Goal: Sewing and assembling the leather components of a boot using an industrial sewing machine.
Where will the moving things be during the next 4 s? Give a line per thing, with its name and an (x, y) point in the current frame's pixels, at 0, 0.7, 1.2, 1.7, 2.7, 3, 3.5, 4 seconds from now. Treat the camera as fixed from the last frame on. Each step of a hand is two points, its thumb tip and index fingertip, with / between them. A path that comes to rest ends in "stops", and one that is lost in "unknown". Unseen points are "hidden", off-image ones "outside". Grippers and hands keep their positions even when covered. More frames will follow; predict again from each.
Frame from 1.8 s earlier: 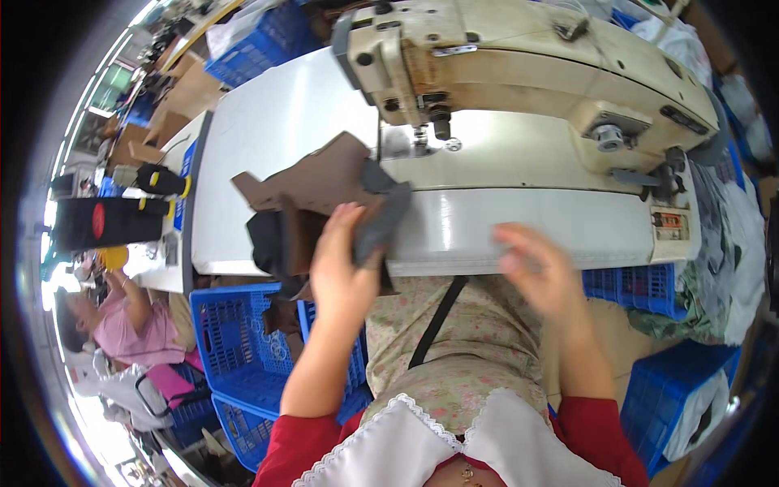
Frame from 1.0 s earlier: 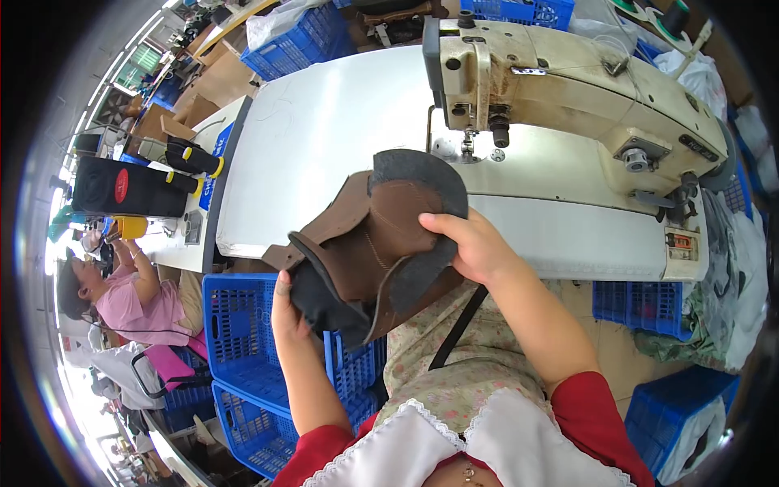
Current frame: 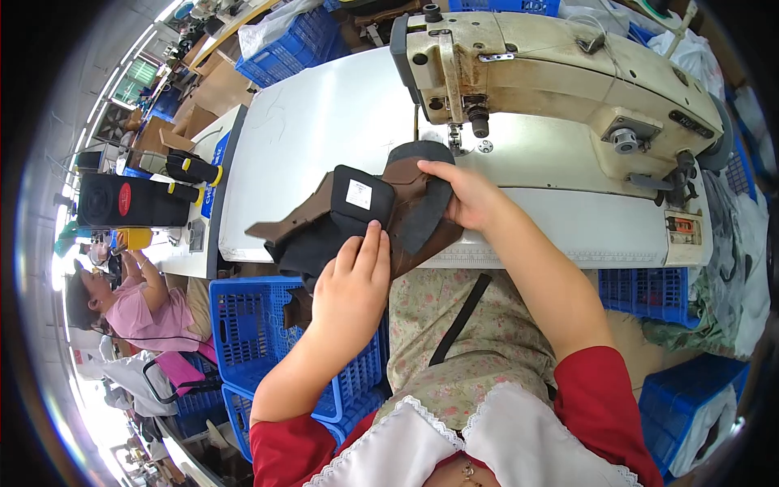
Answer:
brown leather boot upper with black lining: (359, 225) (363, 211) (340, 186) (334, 194) (333, 188) (334, 185) (345, 195) (364, 197)
left hand: (374, 274)/(380, 234) (382, 257)/(387, 216) (336, 239)/(339, 167) (352, 251)/(357, 207) (336, 244)/(360, 209) (344, 237)/(370, 201) (361, 249)/(374, 215) (403, 246)/(405, 220)
right hand: (421, 167)/(410, 170) (415, 189)/(412, 194) (384, 213)/(377, 203) (400, 230)/(385, 227) (384, 211)/(371, 210) (390, 210)/(381, 221) (409, 219)/(410, 217) (433, 202)/(436, 178)

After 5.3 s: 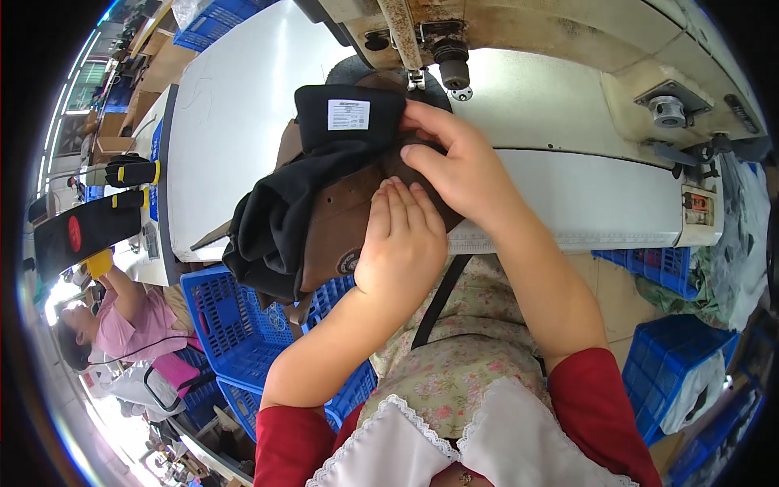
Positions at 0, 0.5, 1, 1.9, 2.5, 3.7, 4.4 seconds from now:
right hand: (411, 150)/(398, 109) (389, 181)/(402, 144) (411, 162)/(416, 123) (425, 162)/(423, 133) (423, 100)/(404, 103) (386, 195)/(413, 149) (388, 193)/(414, 146)

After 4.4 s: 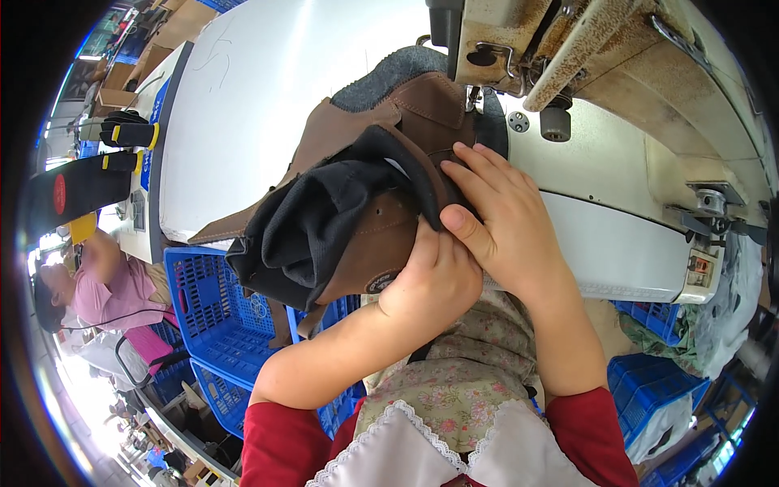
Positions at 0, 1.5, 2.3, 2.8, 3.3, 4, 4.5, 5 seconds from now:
brown leather boot upper with black lining: (365, 183) (366, 160) (364, 138) (364, 131) (364, 119) (368, 122) (362, 115) (358, 93)
left hand: (461, 252)/(458, 217) (436, 233)/(438, 200) (431, 205)/(437, 174) (425, 207)/(434, 171) (429, 189)/(444, 154) (432, 189)/(460, 157) (435, 179)/(460, 148) (433, 158)/(454, 130)
right hand: (433, 221)/(457, 167) (442, 216)/(473, 165) (456, 198)/(478, 153) (479, 190)/(483, 154) (487, 172)/(489, 139) (529, 156)/(494, 138) (534, 148)/(498, 128) (536, 134)/(494, 115)

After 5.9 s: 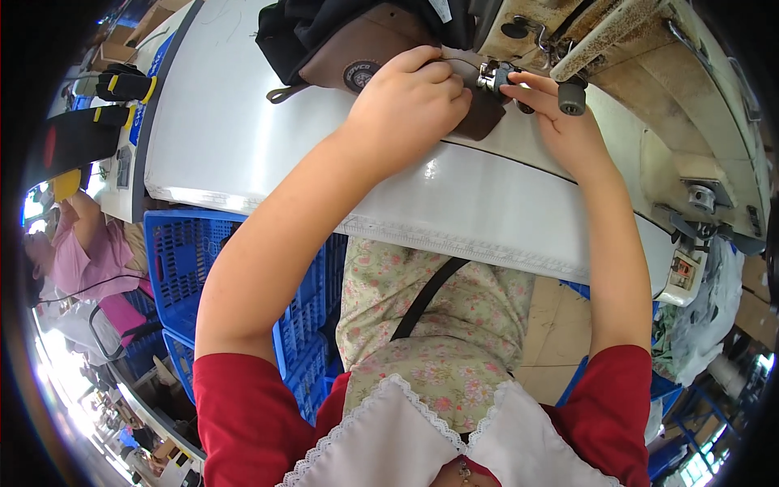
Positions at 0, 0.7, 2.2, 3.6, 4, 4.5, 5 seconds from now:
brown leather boot upper with black lining: (377, 46) (394, 32) (414, 43) (415, 28) stops
left hand: (435, 110)/(463, 91) (433, 83)/(460, 76) (438, 125)/(478, 105) stops

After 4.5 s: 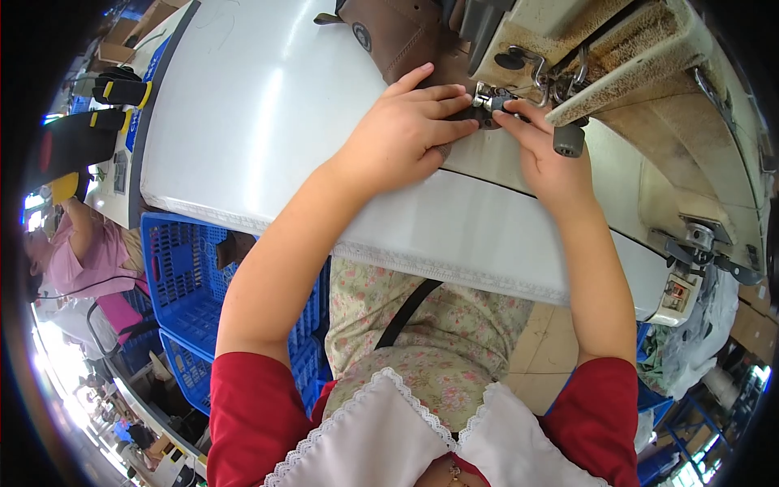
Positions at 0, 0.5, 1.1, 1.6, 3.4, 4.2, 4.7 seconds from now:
brown leather boot upper with black lining: (408, 37) (405, 34) (407, 30) (406, 29) (408, 24) (407, 14) (399, 11)
right hand: (523, 135)/(500, 117) (521, 131)/(509, 117) (528, 133)/(497, 110) (523, 130)/(493, 108) (521, 128)/(488, 99) (511, 133)/(497, 110) (520, 135)/(486, 106)

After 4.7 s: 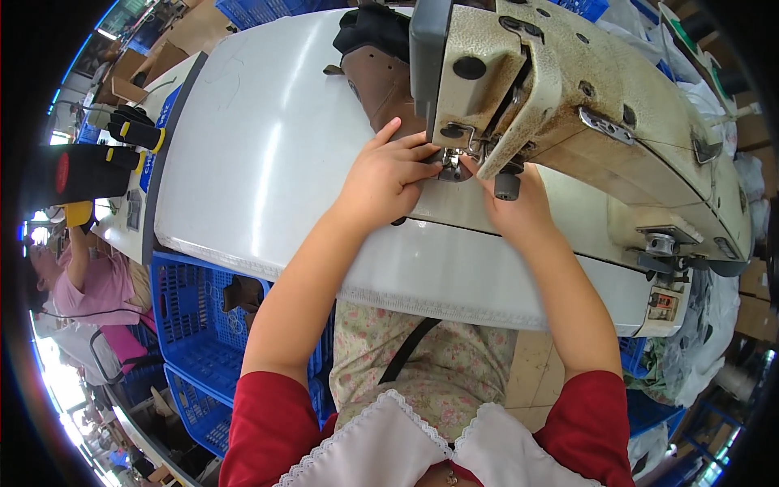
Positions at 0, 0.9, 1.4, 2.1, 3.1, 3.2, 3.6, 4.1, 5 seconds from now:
brown leather boot upper with black lining: (383, 79) (367, 71) (351, 70) (409, 135) (330, 123) (329, 119) (352, 116) (269, 142) (260, 147)
small metal thread snips: (663, 301) (663, 301) (663, 301) (658, 306) (419, 240) (383, 220) (497, 196) (421, 216) (359, 177)
left hand: (411, 181)/(437, 169) (393, 180)/(425, 162) (381, 145)/(410, 132) (388, 143)/(421, 129) (419, 188)/(418, 139) (424, 189)/(424, 139) (440, 182)/(445, 140) (321, 201)/(326, 159) (314, 206)/(315, 166)
right hand: (495, 182)/(462, 160) (537, 260)/(530, 245) (741, 238)/(726, 227) (653, 309)/(659, 299) (391, 210)/(480, 132) (375, 192)/(482, 123) (435, 148)/(495, 111) (430, 226)/(436, 205) (380, 183)/(379, 178)

